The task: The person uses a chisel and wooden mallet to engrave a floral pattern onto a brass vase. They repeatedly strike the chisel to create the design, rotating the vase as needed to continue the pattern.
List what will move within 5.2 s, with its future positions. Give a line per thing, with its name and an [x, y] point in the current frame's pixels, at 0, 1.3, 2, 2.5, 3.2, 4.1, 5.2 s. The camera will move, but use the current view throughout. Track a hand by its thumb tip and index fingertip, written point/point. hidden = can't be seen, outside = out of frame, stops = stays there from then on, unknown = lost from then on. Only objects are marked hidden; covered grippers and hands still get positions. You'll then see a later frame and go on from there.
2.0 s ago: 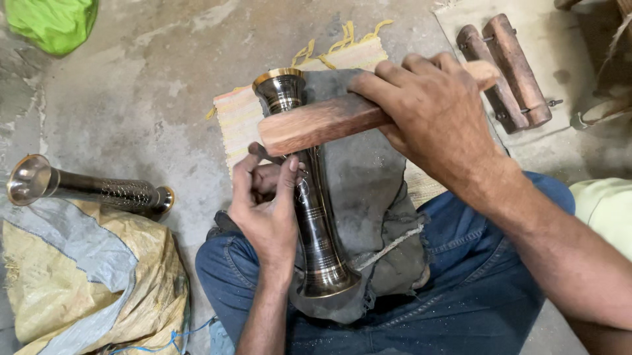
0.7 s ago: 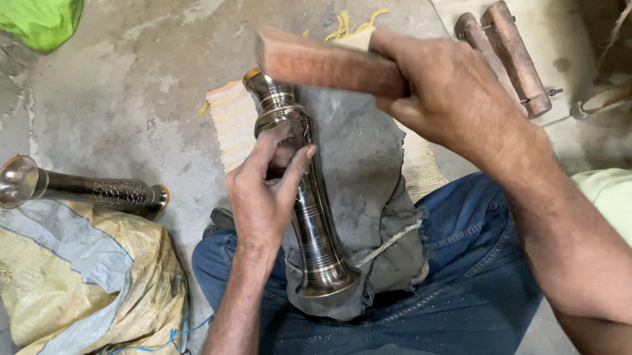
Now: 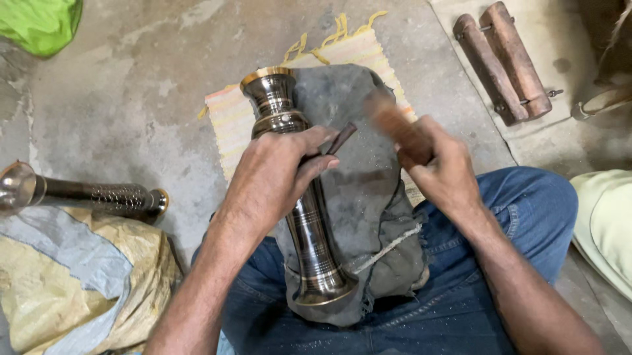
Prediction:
wooden mallet: [403, 131] [311, 96] [357, 102] [370, 79] [407, 147] [345, 102] [360, 107]
small metal chisel: [338, 142] [267, 161] [284, 167] [309, 141] [347, 153] [288, 156] [298, 157]
left hand: [337, 161]/[335, 134] [284, 171]/[261, 164] [302, 169]/[282, 164] [316, 161]/[298, 133] [344, 172]/[341, 145] [301, 169]/[279, 151] [308, 171]/[289, 149]
right hand: [400, 149]/[409, 119] [333, 77]/[308, 61] [363, 101]/[359, 70] [391, 117]/[395, 98] [401, 157]/[412, 139] [367, 115]/[366, 84] [377, 108]/[367, 81]

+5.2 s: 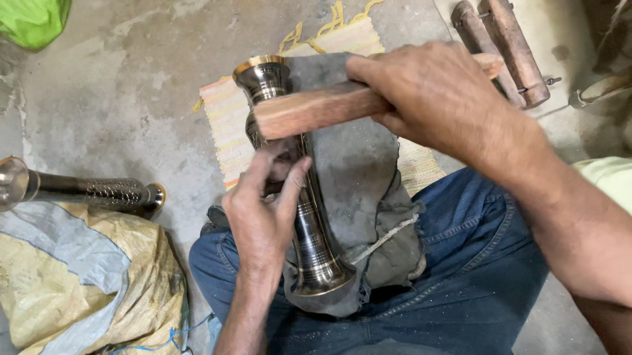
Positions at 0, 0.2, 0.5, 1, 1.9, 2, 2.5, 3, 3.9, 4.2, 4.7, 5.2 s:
wooden mallet: [355, 101] [368, 112] [400, 114] [392, 148] [334, 82] [343, 99] [317, 95] [385, 126] [420, 149] [413, 187] [381, 110] [320, 93]
small metal chisel: [293, 153] [311, 144] [328, 136] [345, 155] [285, 157] [278, 162] [283, 167] [317, 150] [345, 161] [350, 183] [305, 157] [279, 162]
left hand: [304, 167]/[284, 144] [320, 163]/[304, 133] [328, 161]/[318, 134] [337, 175]/[335, 155] [294, 170]/[273, 146] [289, 174]/[270, 156] [296, 179]/[271, 157] [322, 172]/[310, 143] [332, 193]/[335, 168] [335, 203]/[340, 177] [309, 181]/[300, 147] [292, 179]/[269, 153]
right hand: [373, 101]/[363, 74] [387, 129]/[385, 96] [387, 155]/[389, 124] [399, 169]/[407, 141] [356, 98]/[359, 72] [350, 96]/[341, 69] [348, 105]/[342, 75] [386, 154]/[391, 126] [402, 198]/[411, 173] [412, 209]/[425, 184] [386, 135]/[397, 106] [351, 115]/[342, 82]

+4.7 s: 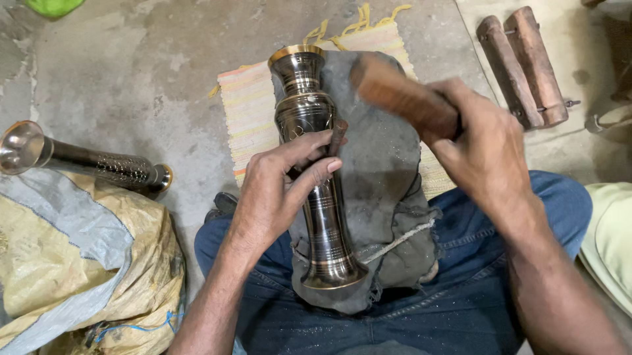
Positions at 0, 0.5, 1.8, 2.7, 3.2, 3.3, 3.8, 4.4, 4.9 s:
wooden mallet: [415, 103] [360, 78] [386, 116] [436, 172] [406, 145] [427, 110] [372, 106] [304, 106] [374, 91]
small metal chisel: [336, 141] [308, 143] [328, 152] [350, 161] [339, 155] [341, 150] [312, 153] [287, 170] [313, 151]
dark engraved brass vase: [320, 192] [320, 192] [320, 192] [320, 192] [320, 192] [320, 192] [314, 188] [312, 178] [311, 200]
left hand: [338, 165]/[331, 131] [319, 162]/[299, 133] [335, 170]/[322, 144] [346, 184]/[355, 156] [334, 181]/[335, 146] [333, 182]/[334, 148] [314, 171]/[304, 146] [299, 177]/[279, 165] [317, 176]/[304, 145]
right hand: [417, 129]/[432, 101] [387, 104]/[384, 69] [412, 125]/[417, 95] [425, 175]/[439, 161] [425, 142]/[440, 133] [416, 139]/[429, 122] [384, 111]/[385, 84] [327, 86]/[303, 67] [406, 112]/[403, 85]

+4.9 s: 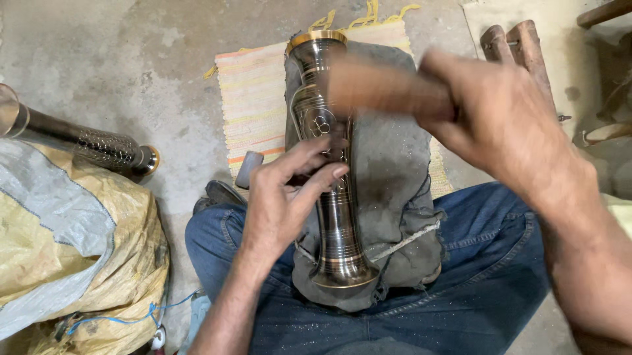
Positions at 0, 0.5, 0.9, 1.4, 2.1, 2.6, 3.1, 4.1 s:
wooden mallet: [405, 92] [453, 172] [471, 146] [461, 144] [369, 87] [271, 77] [347, 249] [427, 134]
small metal chisel: [337, 146] [376, 173] [344, 151] [365, 176] [301, 145] [277, 166] [226, 197] [373, 146]
dark engraved brass vase: [334, 193] [334, 193] [334, 193] [334, 193] [334, 193] [334, 193] [334, 193] [350, 156]
left hand: [340, 172]/[326, 139] [361, 196]/[373, 164] [340, 176]/[340, 142] [346, 197]/[362, 166] [308, 164]/[301, 140] [293, 169]/[281, 165] [239, 198]/[225, 194] [376, 171]/[367, 136]
right hand: [434, 116]/[438, 89] [462, 167]/[470, 153] [455, 152]/[476, 144] [443, 137]/[452, 124] [391, 91]/[382, 65] [309, 70]/[280, 48] [385, 260]/[378, 214] [438, 171]/[447, 119]

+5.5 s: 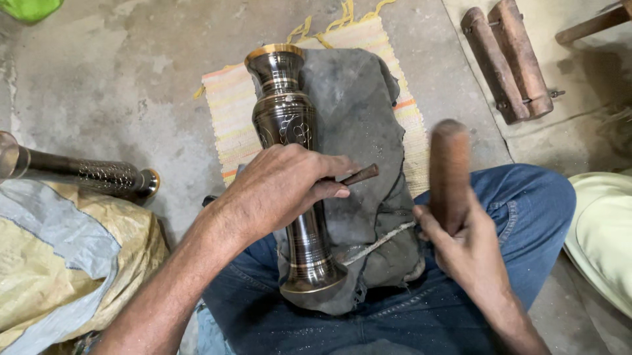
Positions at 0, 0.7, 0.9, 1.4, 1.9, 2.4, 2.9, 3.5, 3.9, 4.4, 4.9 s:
wooden mallet: [449, 182] [443, 174] [431, 179] [394, 151] [303, 100] [307, 121] [398, 122] [433, 176] [428, 217] [426, 172] [461, 190]
small metal chisel: [357, 177] [343, 166] [347, 174] [323, 162] [262, 171] [274, 175] [306, 165] [342, 187] [337, 209] [319, 159] [346, 202]
left hand: [338, 197]/[344, 175] [332, 195]/[341, 162] [335, 196]/[343, 169] [323, 186]/[322, 149] [281, 184]/[259, 170] [285, 189]/[266, 168] [308, 189]/[300, 156] [327, 210]/[338, 181] [317, 223]/[336, 197] [312, 188]/[314, 157] [322, 218]/[341, 196]
right hand: [421, 215]/[434, 193] [416, 198]/[435, 170] [409, 200]/[429, 183] [413, 169]/[419, 144] [333, 103]/[320, 77] [348, 129]/[321, 89] [389, 147]/[410, 138] [413, 175]/[434, 171] [406, 181]/[420, 195] [416, 183]/[430, 158] [422, 161]/[446, 166]

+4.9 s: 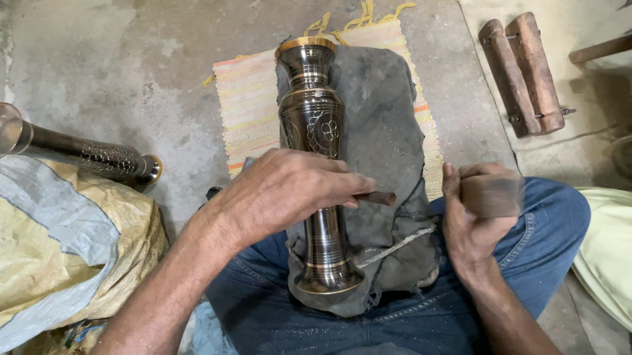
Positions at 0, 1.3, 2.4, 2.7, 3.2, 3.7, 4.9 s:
wooden mallet: [490, 195] [330, 82] [424, 96] [429, 108] [349, 72] [264, 70] [230, 118]
small metal chisel: [373, 197] [287, 158] [326, 151] [331, 162] [296, 143] [268, 154] [270, 173]
dark engraved brass vase: [322, 212] [318, 170] stops
left hand: [347, 211]/[368, 191] [299, 170]/[290, 149] [317, 175]/[328, 141] [321, 186]/[336, 152] [302, 161]/[297, 142] [279, 164]/[277, 146] [282, 171]/[265, 178]
right hand: [452, 163]/[476, 170] [359, 83]/[331, 58] [425, 99]/[426, 70] [430, 79]/[431, 69] [379, 72]/[358, 43] [289, 72]/[270, 46] [276, 74]/[232, 68]

